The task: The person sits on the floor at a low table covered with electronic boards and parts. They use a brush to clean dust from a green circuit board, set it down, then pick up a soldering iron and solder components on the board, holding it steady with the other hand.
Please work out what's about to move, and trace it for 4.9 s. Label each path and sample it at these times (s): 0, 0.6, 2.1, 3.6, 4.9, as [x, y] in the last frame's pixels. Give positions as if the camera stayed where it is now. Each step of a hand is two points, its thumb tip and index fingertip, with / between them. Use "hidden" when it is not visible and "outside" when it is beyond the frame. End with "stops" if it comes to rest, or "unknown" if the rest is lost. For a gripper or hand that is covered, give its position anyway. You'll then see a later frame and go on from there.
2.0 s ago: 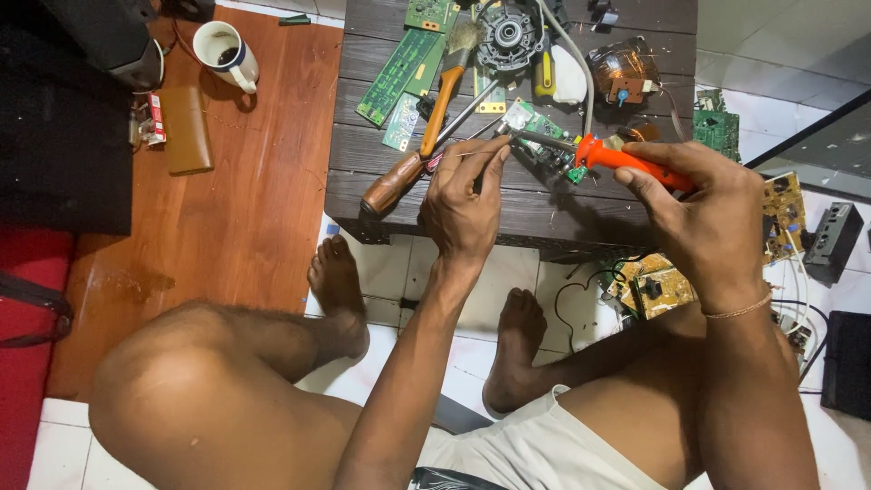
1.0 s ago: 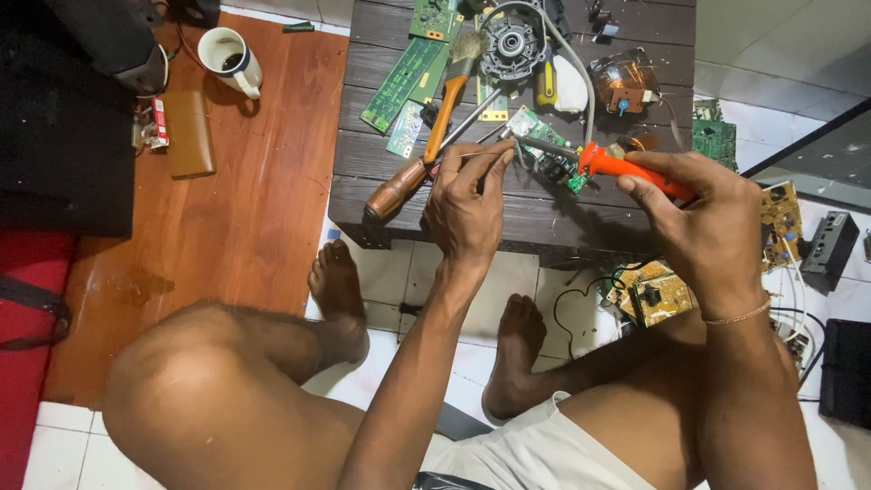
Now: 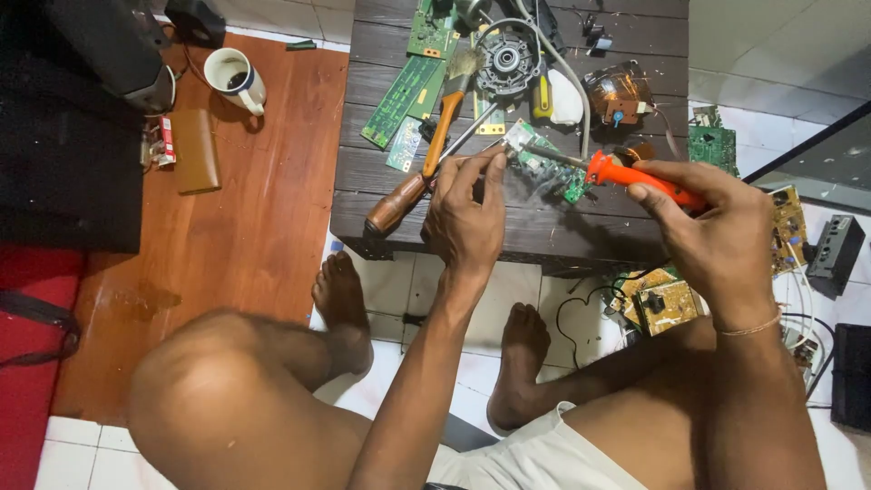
orange-handled soldering iron: [614, 173] [599, 174] [590, 169] stops
right hand: [636, 195]/[645, 165] [617, 196]/[627, 167] [609, 190]/[613, 166] [619, 188]/[619, 169] [612, 184]/[610, 163]

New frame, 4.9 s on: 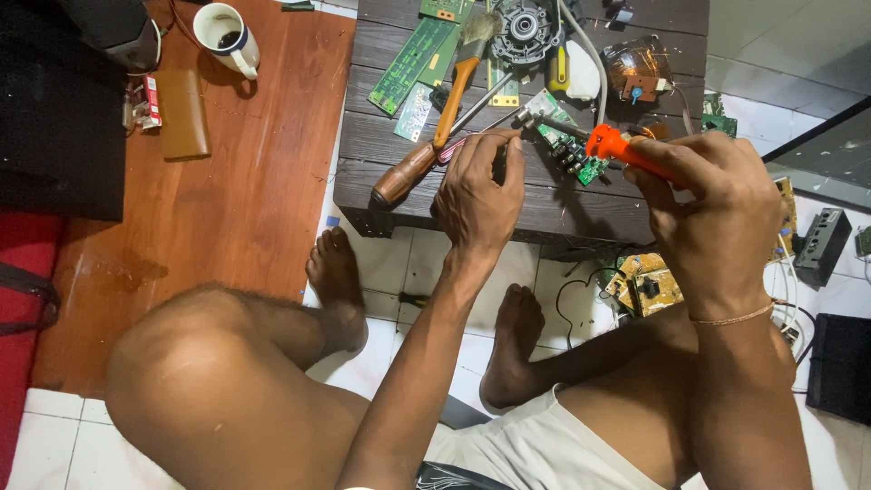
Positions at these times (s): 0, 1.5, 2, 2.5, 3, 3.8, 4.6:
orange-handled soldering iron: [614, 146] [613, 151] [612, 153] [610, 155] [611, 156] [665, 153] [650, 148]
right hand: [635, 166]/[637, 143] [630, 176]/[641, 149] [630, 175]/[638, 149] [626, 176]/[638, 151] [631, 177]/[645, 151] [687, 177]/[696, 145] [684, 157]/[676, 151]

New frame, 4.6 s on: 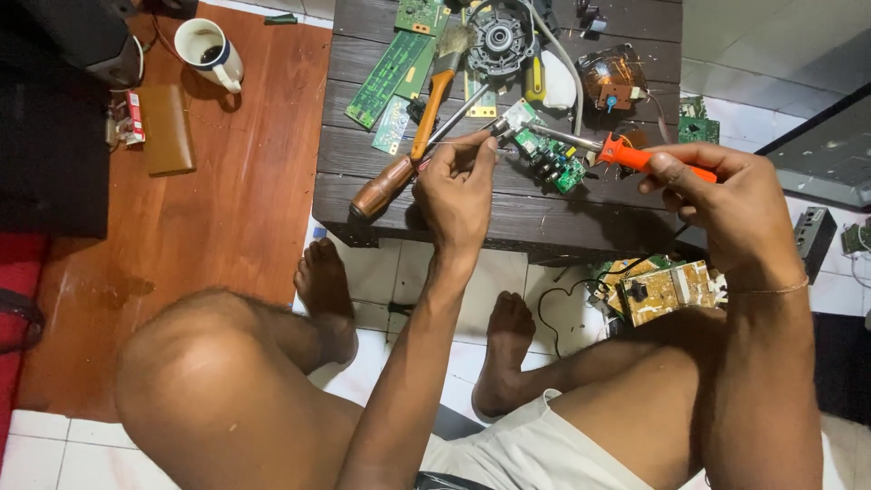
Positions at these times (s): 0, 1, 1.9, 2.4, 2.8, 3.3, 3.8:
orange-handled soldering iron: [626, 155] [621, 156] [615, 156] [612, 156] [611, 155] [606, 156] [599, 157]
right hand: [658, 164]/[651, 158] [651, 163]/[644, 154] [643, 166]/[638, 153] [640, 166]/[635, 153] [639, 166]/[636, 150] [630, 168]/[631, 149] [619, 175]/[626, 146]

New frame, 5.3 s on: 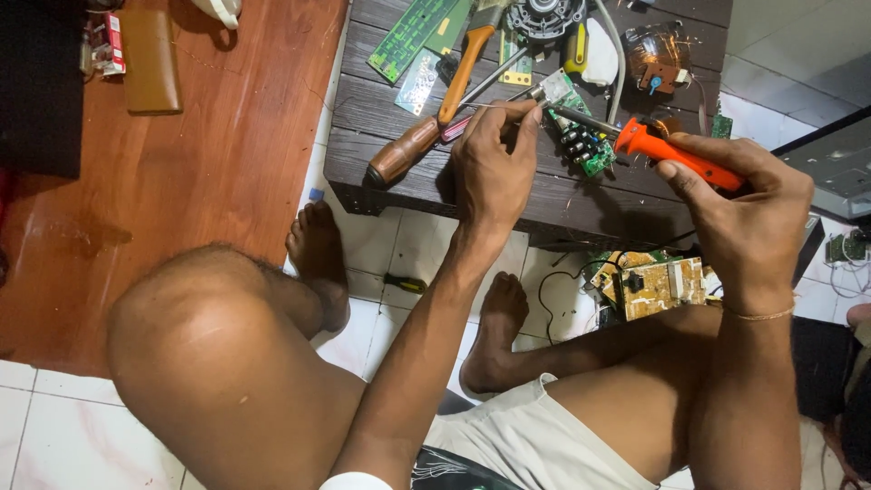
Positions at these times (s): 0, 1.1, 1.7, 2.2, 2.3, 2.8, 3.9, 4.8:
right hand: [660, 170]/[681, 134] [645, 173]/[664, 146] [653, 176]/[663, 149] [645, 176]/[669, 145] [646, 177]/[668, 145] [647, 175]/[671, 143] [651, 176]/[673, 146] [656, 169]/[678, 140]

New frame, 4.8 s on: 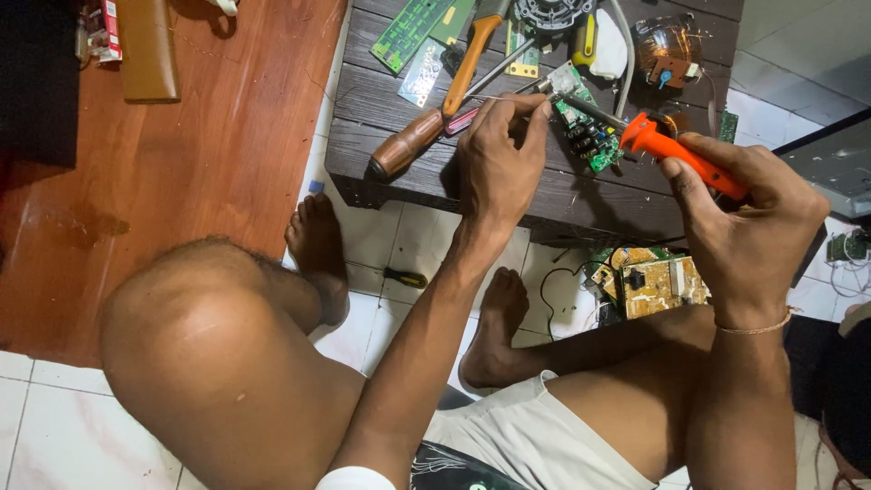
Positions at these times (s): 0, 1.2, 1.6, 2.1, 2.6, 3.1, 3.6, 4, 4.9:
right hand: [670, 164]/[693, 136] [666, 166]/[689, 137] [666, 170]/[688, 142] [664, 167]/[686, 137] [668, 168]/[688, 137] [663, 169]/[685, 138] [653, 178]/[677, 146] [661, 173]/[688, 141] [664, 166]/[684, 140]

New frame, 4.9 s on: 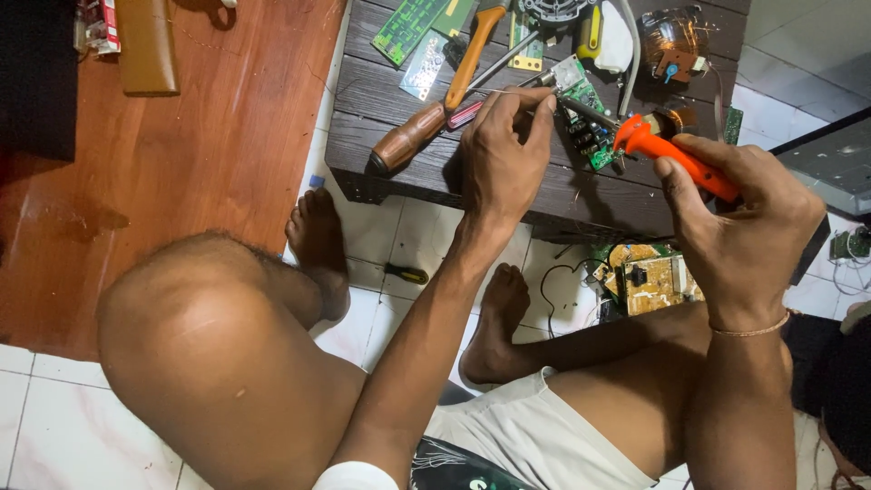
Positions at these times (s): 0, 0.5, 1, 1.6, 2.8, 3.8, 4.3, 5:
orange-handled soldering iron: [642, 140] [642, 141] [655, 137] [663, 137] [678, 137] [678, 141] [673, 139] [670, 138]
left hand: [548, 106]/[545, 102] [550, 106]/[546, 103] [546, 102]/[542, 99] [549, 106]/[547, 91] [546, 97]/[547, 84] [548, 103]/[539, 101] [549, 103]/[539, 102] [552, 104]/[547, 98]
right hand: [667, 164]/[688, 137] [669, 163]/[689, 139] [685, 161]/[706, 136] [698, 154]/[702, 141] [718, 150]/[714, 146] [719, 154]/[713, 149] [711, 152]/[708, 146] [711, 153]/[706, 148]

